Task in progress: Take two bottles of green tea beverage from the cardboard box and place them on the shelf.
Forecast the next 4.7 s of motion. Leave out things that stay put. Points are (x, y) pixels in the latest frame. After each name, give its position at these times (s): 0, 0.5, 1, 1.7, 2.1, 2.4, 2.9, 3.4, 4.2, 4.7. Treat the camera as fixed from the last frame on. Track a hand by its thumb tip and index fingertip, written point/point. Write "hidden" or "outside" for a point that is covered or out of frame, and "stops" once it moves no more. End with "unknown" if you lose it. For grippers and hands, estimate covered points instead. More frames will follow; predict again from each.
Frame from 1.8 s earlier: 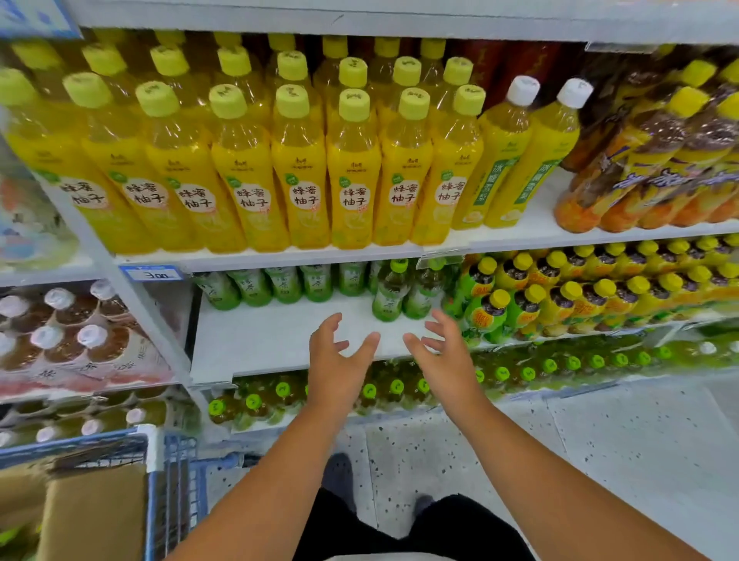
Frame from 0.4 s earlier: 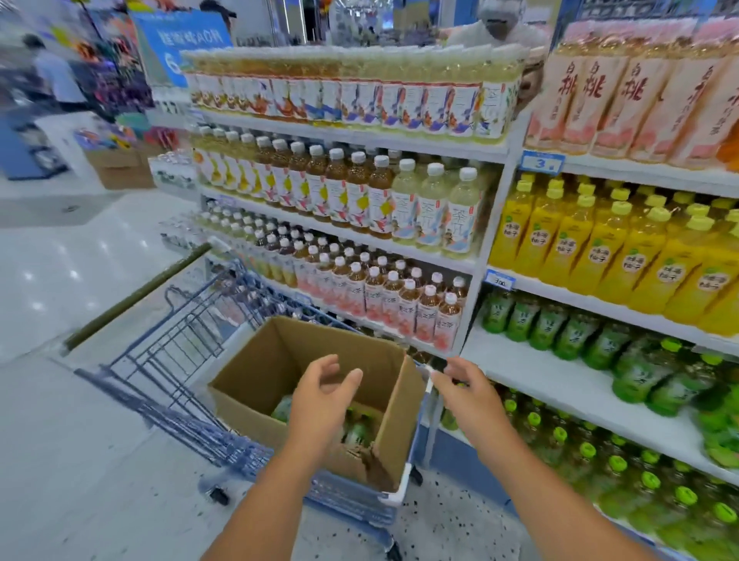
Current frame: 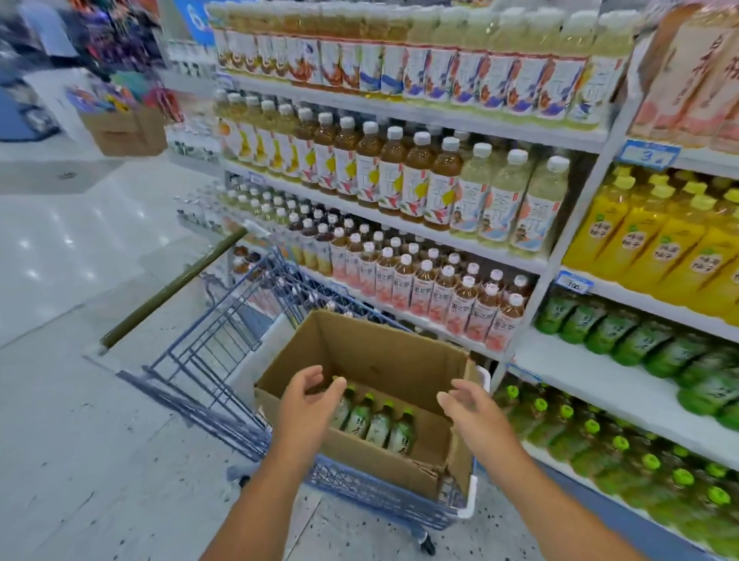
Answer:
green tea bottle: (342, 409) (342, 409) (342, 409) (336, 415) (337, 412) (345, 385) (374, 388) (489, 368) (698, 388) (723, 388)
green tea bottle: (401, 436) (401, 436) (401, 436) (397, 445) (395, 434) (393, 404) (442, 448) (588, 457) outside outside
left hand: (340, 377)/(324, 365) (337, 371)/(322, 365) (342, 380)/(332, 380) (342, 423)/(330, 416) (348, 413)/(332, 403) (352, 386)/(344, 382) (382, 390)/(377, 367) (498, 362)/(489, 333) (733, 381)/(683, 349) outside/(719, 378)
right hand: (440, 387)/(448, 378) (409, 392)/(418, 392) (395, 397)/(405, 407) (381, 444)/(395, 456) (379, 431)/(394, 442) (381, 407)/(392, 409) (415, 434)/(448, 443) (547, 437)/(594, 456) outside outside

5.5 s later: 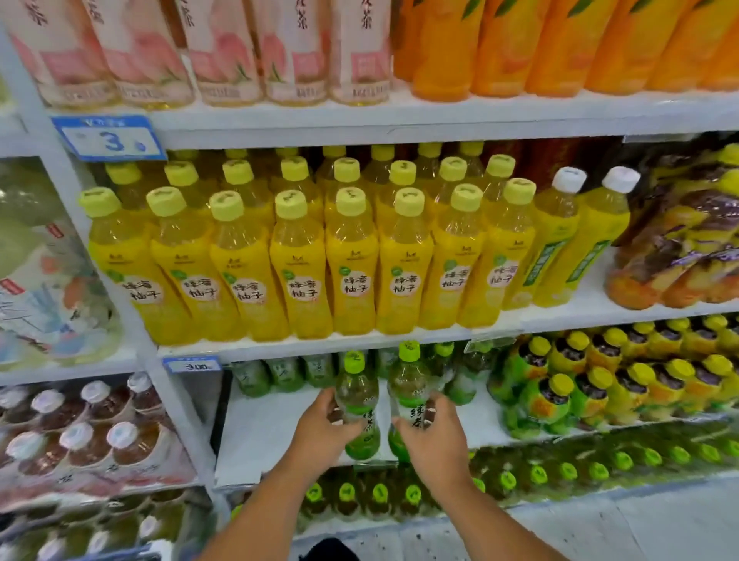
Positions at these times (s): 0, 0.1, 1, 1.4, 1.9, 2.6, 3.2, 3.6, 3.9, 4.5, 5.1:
green tea bottle: (358, 405) (356, 398) (353, 390) (356, 383) stops
green tea bottle: (410, 400) (406, 396) (396, 392) (396, 378) stops
left hand: (369, 423)/(355, 394) (366, 418)/(354, 390) (371, 413)/(349, 400) (368, 409)/(351, 393) (360, 411)/(325, 395) outside unknown
right hand: (394, 417)/(418, 396) (390, 415)/(411, 398) (384, 413)/(407, 395) (389, 396)/(413, 382) (386, 405)/(411, 382) outside/(334, 527) unknown

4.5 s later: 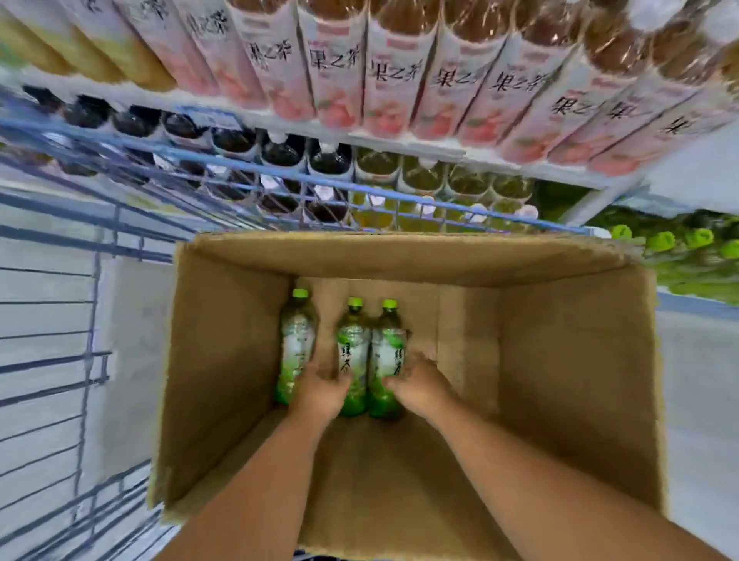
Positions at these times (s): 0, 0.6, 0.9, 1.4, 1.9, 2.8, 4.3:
green tea bottle: (352, 356) (351, 357) (355, 366) outside hidden outside outside
green tea bottle: (388, 359) (397, 362) (434, 377) outside hidden outside outside
left hand: (353, 370)/(331, 366) (367, 367)/(344, 358) (377, 379)/(354, 369) outside unknown
right hand: (376, 377)/(394, 363) (378, 382)/(389, 367) (405, 404)/(433, 377) outside unknown

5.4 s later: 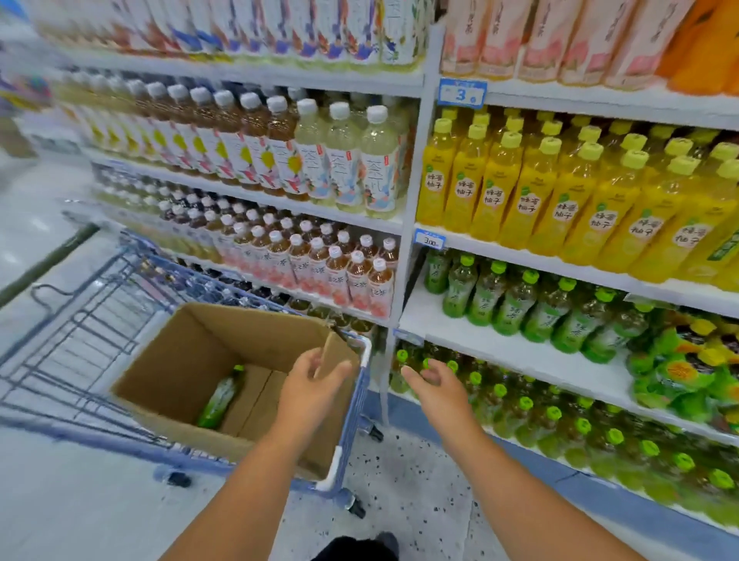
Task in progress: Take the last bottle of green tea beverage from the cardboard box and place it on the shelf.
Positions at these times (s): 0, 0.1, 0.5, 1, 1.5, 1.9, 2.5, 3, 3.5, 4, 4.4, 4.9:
green tea bottle: (219, 399) (219, 399) (219, 399) (219, 399) (222, 400) (225, 414) (239, 372) (282, 343) (386, 302) (420, 288) (426, 283) (425, 284)
left hand: (346, 356)/(322, 346) (308, 364)/(284, 355) (194, 368)/(176, 367) (195, 366)/(187, 369) (221, 398)/(211, 397) (229, 409)/(218, 402) (234, 369)/(231, 356) (286, 345)/(277, 329) (398, 303)/(385, 282) (435, 292)/(417, 281) (442, 294)/(422, 279) (430, 294)/(427, 279)
right hand: (406, 362)/(428, 354) (371, 365)/(395, 355) (255, 356)/(280, 349) (237, 360)/(265, 365) (239, 375)/(261, 380) (248, 379)/(269, 382) (252, 338)/(276, 338) (318, 333)/(340, 324) (421, 306)/(442, 304) (455, 305)/(468, 304) (458, 312)/(470, 312) (466, 305)/(488, 304)

